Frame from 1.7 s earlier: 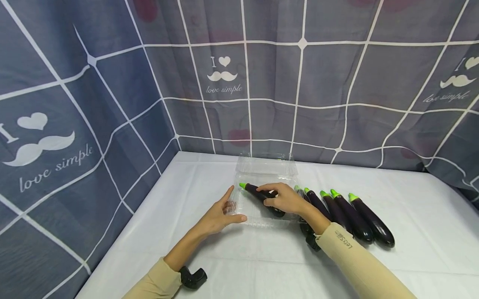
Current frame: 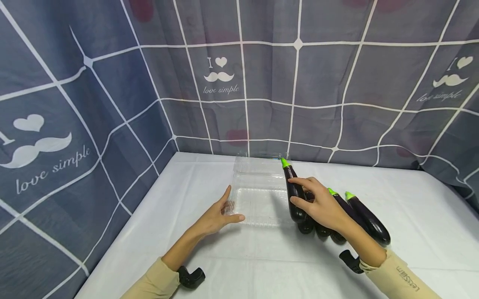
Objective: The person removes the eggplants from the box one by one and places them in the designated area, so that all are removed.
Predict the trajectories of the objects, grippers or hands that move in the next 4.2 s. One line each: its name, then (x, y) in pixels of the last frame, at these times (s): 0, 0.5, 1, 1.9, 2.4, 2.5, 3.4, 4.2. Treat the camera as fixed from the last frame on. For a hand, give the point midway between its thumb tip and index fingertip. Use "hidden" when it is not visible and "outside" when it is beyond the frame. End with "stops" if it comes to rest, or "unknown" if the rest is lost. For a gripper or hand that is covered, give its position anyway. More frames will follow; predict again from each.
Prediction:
dark purple eggplant with green stem: (294, 192) (319, 200) (338, 206) (388, 212) (396, 218) (396, 219) (390, 224) (386, 223)
right hand: (289, 190) (313, 196) (335, 202) (383, 210) (392, 213) (392, 213) (394, 222) (390, 223)

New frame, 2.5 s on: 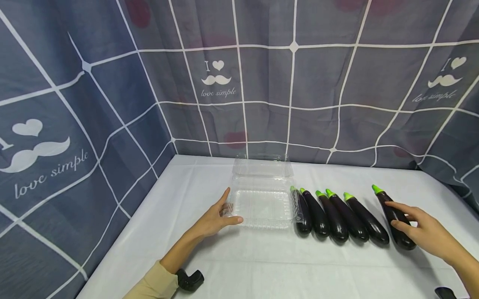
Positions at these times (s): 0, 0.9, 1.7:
dark purple eggplant with green stem: (394, 218) (388, 224) (384, 223)
right hand: (390, 213) (392, 222) (388, 223)

